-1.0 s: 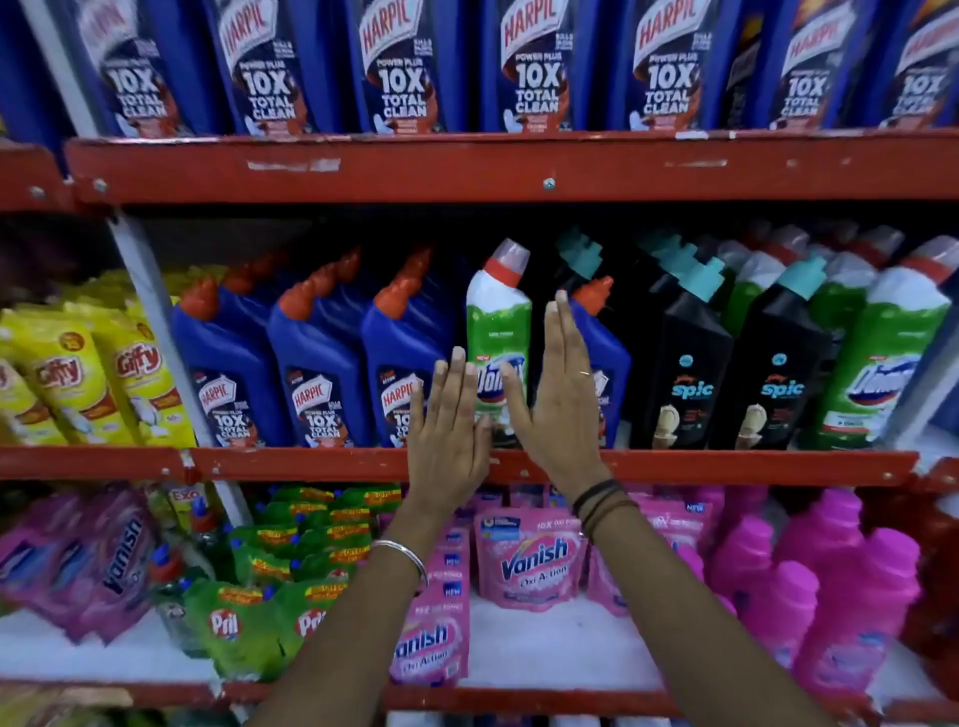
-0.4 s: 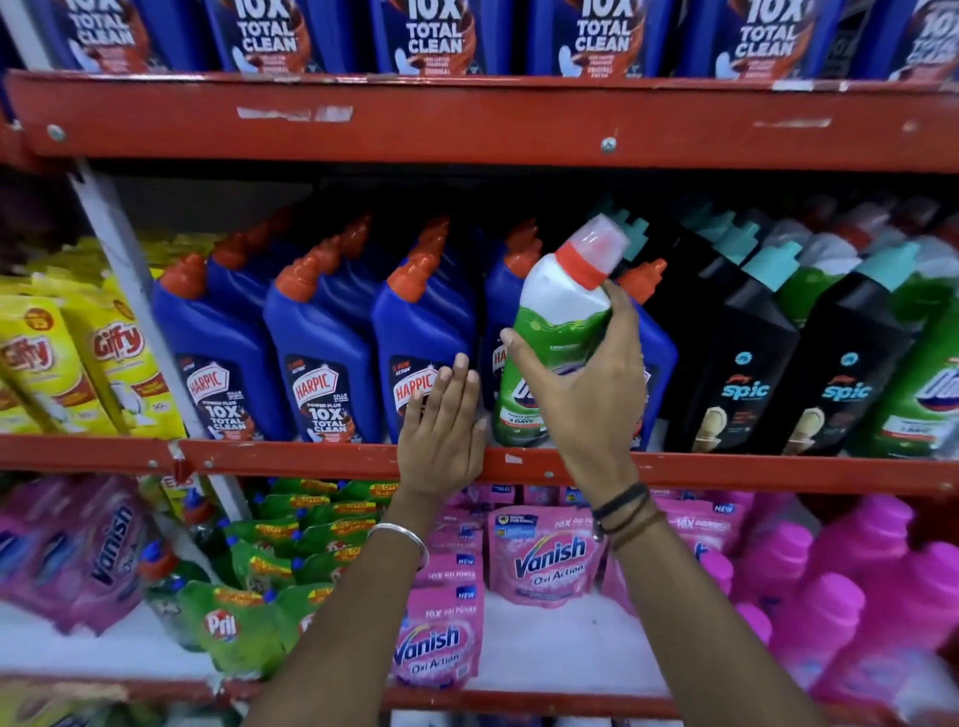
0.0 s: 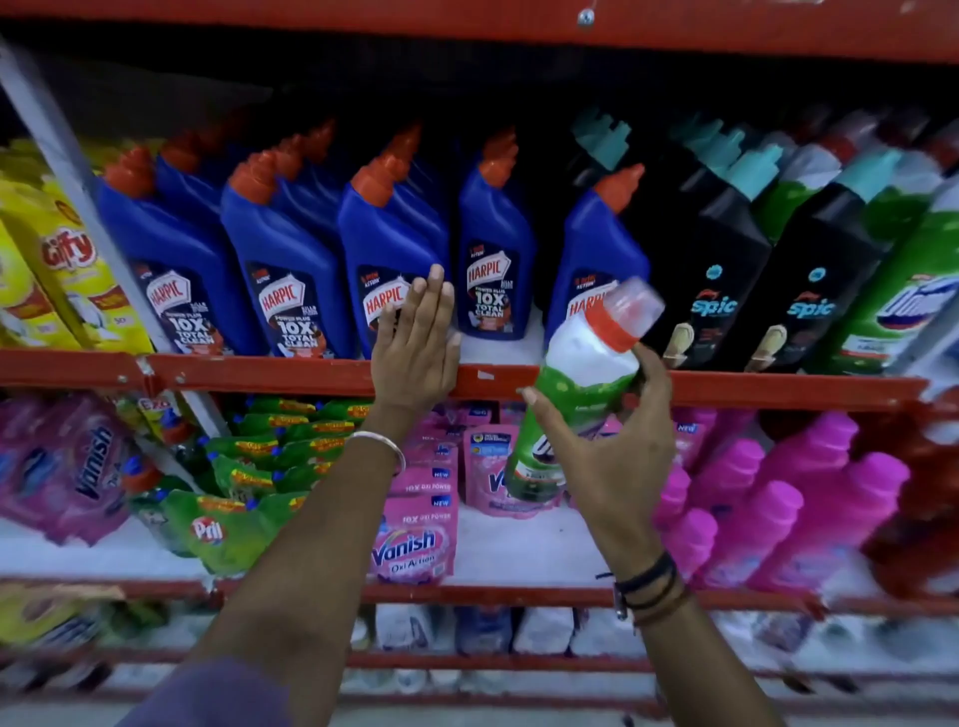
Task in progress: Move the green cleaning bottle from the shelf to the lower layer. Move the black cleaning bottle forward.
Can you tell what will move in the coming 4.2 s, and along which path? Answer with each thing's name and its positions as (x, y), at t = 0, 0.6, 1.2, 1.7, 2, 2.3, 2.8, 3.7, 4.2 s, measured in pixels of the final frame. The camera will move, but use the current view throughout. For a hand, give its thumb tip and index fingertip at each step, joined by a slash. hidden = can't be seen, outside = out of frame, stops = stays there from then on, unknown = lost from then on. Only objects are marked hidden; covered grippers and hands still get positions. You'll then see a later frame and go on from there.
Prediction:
green and white Domex bottle: (580, 393) (538, 502) (537, 516) stops
blue Harpic bottle with orange cap: (596, 270) (596, 270) (598, 271) (537, 269) (511, 269) (508, 277) stops
black Spic bottle with teal cap: (809, 277) (809, 277) (809, 277) (809, 277) (809, 277) (809, 277) (801, 280) (635, 245) (604, 268)
right hand: (531, 388)/(625, 340) (509, 506)/(560, 474) (543, 330)/(640, 308) (486, 326)/(582, 295) (459, 322)/(558, 296) (517, 306)/(594, 287) (779, 225)/(850, 214) (609, 167)/(683, 159) (575, 205)/(640, 198)

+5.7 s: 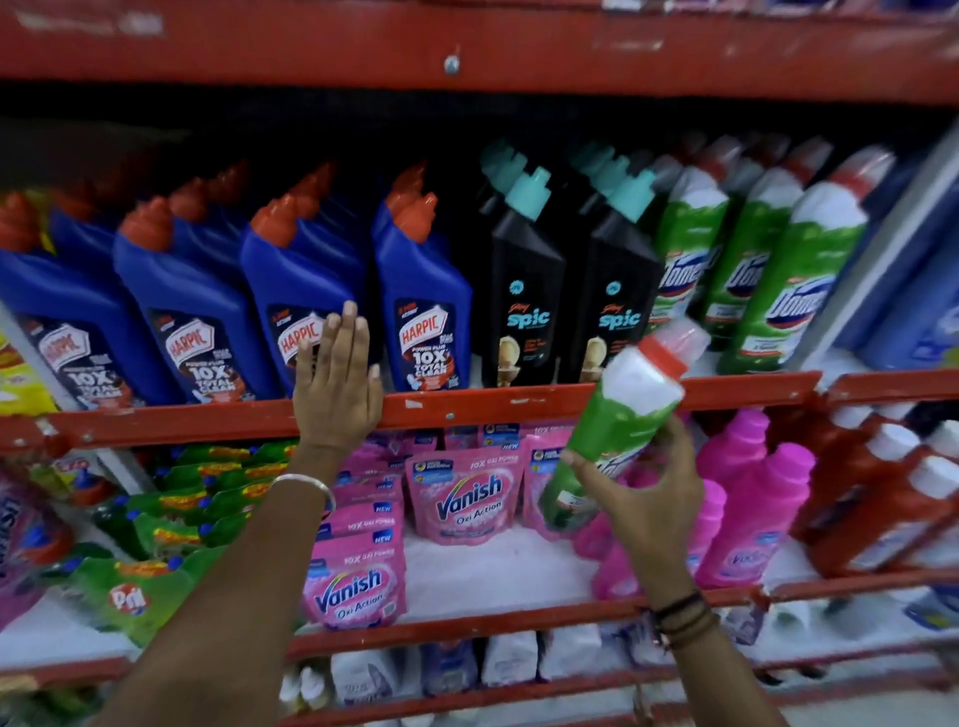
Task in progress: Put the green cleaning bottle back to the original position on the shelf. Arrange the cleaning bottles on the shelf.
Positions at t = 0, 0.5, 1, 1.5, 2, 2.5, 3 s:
green and white Domex bottle: (617, 427) (739, 247) (708, 268) stops
left hand: (367, 359)/(350, 311) (367, 360)/(353, 308) (369, 360)/(355, 309) (384, 274)/(346, 221) (416, 231)/(394, 203) (399, 229)/(386, 209) (397, 227)/(373, 187)
right hand: (569, 457)/(636, 410) (693, 264)/(771, 243) (664, 285)/(744, 271) (591, 257)/(639, 235) (495, 199)/(536, 227) (495, 187)/(532, 228) (507, 187)/(545, 199)

